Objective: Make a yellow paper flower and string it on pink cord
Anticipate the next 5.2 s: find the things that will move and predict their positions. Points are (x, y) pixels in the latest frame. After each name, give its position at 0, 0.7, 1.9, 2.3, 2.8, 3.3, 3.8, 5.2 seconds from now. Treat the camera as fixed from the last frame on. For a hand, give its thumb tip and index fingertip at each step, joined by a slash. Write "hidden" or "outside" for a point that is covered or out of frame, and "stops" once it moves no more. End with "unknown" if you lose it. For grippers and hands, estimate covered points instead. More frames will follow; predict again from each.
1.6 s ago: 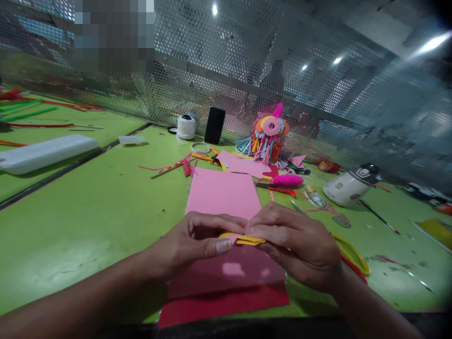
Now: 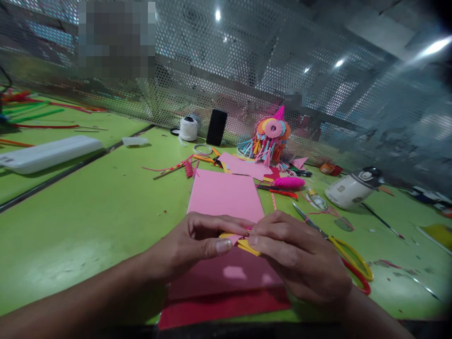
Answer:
yellow and pink paper flower: (239, 242) (240, 242) (242, 243) (242, 243) (242, 245) (243, 249) (243, 249) (248, 227)
left hand: (233, 248)/(250, 236) (236, 249)/(252, 238) (235, 252)/(252, 240) (235, 252)/(251, 239) (236, 254)/(252, 243) (236, 256)/(255, 248) (239, 259)/(258, 248) (240, 218)/(242, 195)
right hand: (267, 254)/(247, 250) (265, 252)/(245, 246) (267, 250)/(247, 243) (268, 252)/(248, 245) (266, 256)/(247, 249) (269, 260)/(248, 247) (270, 259)/(248, 246) (259, 219)/(251, 202)

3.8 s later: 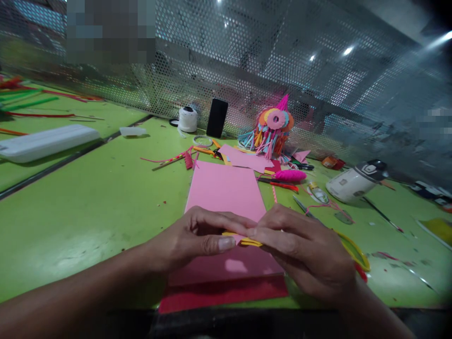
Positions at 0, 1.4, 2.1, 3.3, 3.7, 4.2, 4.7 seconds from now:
yellow and pink paper flower: (242, 239) (247, 217) (248, 241) (248, 251) (243, 239) (240, 230) (238, 228)
left hand: (237, 248)/(257, 239) (239, 208)/(242, 186) (239, 218)/(249, 208) (249, 220)/(259, 215) (243, 208)/(250, 204) (238, 204)/(247, 199) (234, 204)/(246, 196)
right hand: (269, 249)/(247, 236) (259, 209)/(251, 192) (264, 218)/(254, 228) (263, 218)/(256, 204) (265, 218)/(255, 199) (234, 258)/(253, 207) (241, 255)/(255, 210)

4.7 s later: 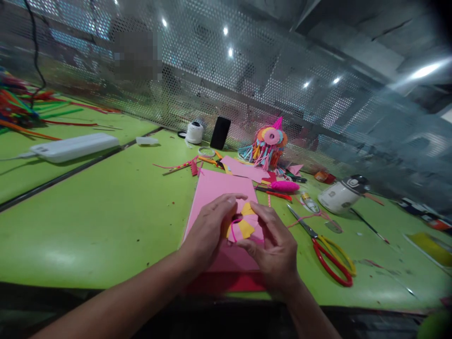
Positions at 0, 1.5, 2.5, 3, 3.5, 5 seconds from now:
left hand: (236, 200)/(245, 196) (229, 198)/(238, 200) (237, 203)/(247, 204) (232, 197)/(249, 198) (230, 193)/(244, 193) (224, 188)/(249, 199)
right hand: (240, 242)/(252, 206) (248, 205)/(234, 198) (252, 209)/(236, 204) (266, 197)/(242, 199) (248, 209)/(241, 197) (229, 242)/(237, 197)

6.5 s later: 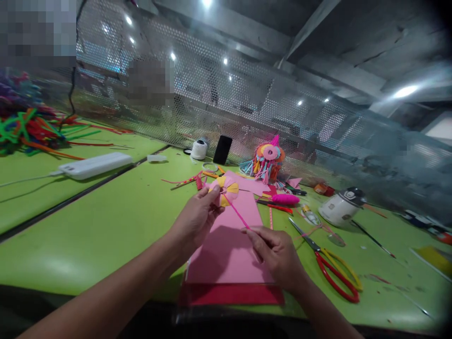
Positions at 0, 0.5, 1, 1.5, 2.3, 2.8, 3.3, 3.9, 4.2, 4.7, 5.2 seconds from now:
yellow and pink paper flower: (225, 190) (200, 170) (222, 171) (220, 170) (216, 173) (215, 170) (229, 178) (229, 189) (230, 193) (229, 198) (215, 190)
pink cord: (246, 224) (245, 229) (248, 249) (236, 235) (239, 200) (248, 207) (283, 208) (285, 185) (272, 159) (269, 166) (321, 168)
left hand: (223, 187)/(224, 187) (198, 164)/(197, 167) (222, 167)/(224, 165) (219, 167)/(224, 166) (215, 167)/(219, 167) (215, 167)/(217, 165) (226, 179)/(230, 175) (226, 182)/(231, 182) (231, 183)/(236, 188) (231, 189)/(233, 197) (219, 184)/(216, 189)
right hand: (249, 235)/(240, 235) (282, 284)/(271, 290) (245, 195)/(239, 195) (227, 196)/(226, 198) (242, 204)/(234, 204) (255, 219)/(251, 225) (312, 232)/(305, 222) (308, 189)/(298, 188) (289, 154)/(280, 158) (277, 158)/(273, 164) (362, 134)/(356, 138)

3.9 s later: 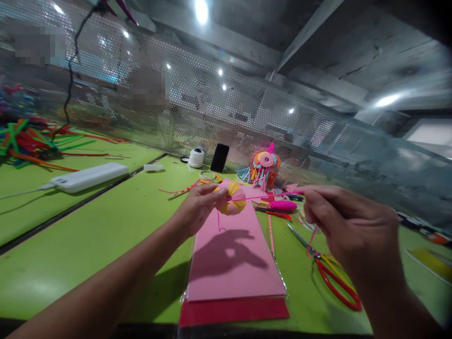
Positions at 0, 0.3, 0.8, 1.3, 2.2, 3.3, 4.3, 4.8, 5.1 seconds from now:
yellow and pink paper flower: (230, 199) (231, 203) (230, 208) (215, 199) (213, 190) (227, 205) (218, 198) (231, 204) (239, 212)
pink cord: (286, 195) (274, 171) (269, 176) (318, 175) (229, 233) (250, 225) (225, 239) (244, 255) (247, 245)
left hand: (227, 192)/(232, 192) (232, 193)/(236, 197) (232, 198)/(234, 206) (219, 192)/(216, 198) (210, 186)/(209, 186) (229, 207)/(230, 205) (222, 198)/(224, 195) (232, 205)/(234, 201) (242, 215)/(245, 211)
right hand: (308, 198)/(299, 197) (288, 164)/(280, 168) (276, 167)/(272, 173) (353, 143)/(348, 147) (230, 202)/(229, 204) (260, 222)/(260, 226) (227, 186)/(226, 188) (246, 205)/(242, 215) (242, 218)/(244, 223)

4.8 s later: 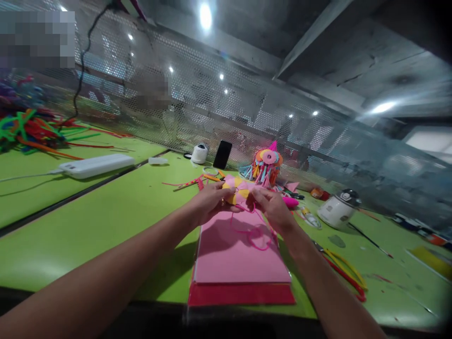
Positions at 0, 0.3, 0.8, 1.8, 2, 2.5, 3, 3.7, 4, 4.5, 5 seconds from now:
yellow and pink paper flower: (238, 191) (246, 198) (248, 200) (250, 197) (249, 201) (247, 199) (247, 201) (246, 196) stops
pink cord: (254, 233) (257, 223) stops
left hand: (239, 192)/(241, 189) (249, 201)/(252, 198) (251, 205)/(254, 204) (248, 200)/(249, 200) (247, 199)/(246, 205) (249, 198)/(252, 204) (247, 199)/(254, 205) (245, 191)/(246, 191) stops
right hand: (253, 192)/(249, 203) (250, 204)/(251, 210) (252, 205)/(255, 214) (253, 202)/(254, 210) (258, 197)/(258, 210) (257, 202)/(254, 190) (251, 218)/(252, 187) (255, 205)/(256, 182) (254, 207)/(252, 189) (261, 200)/(255, 186) (256, 203)/(255, 186)

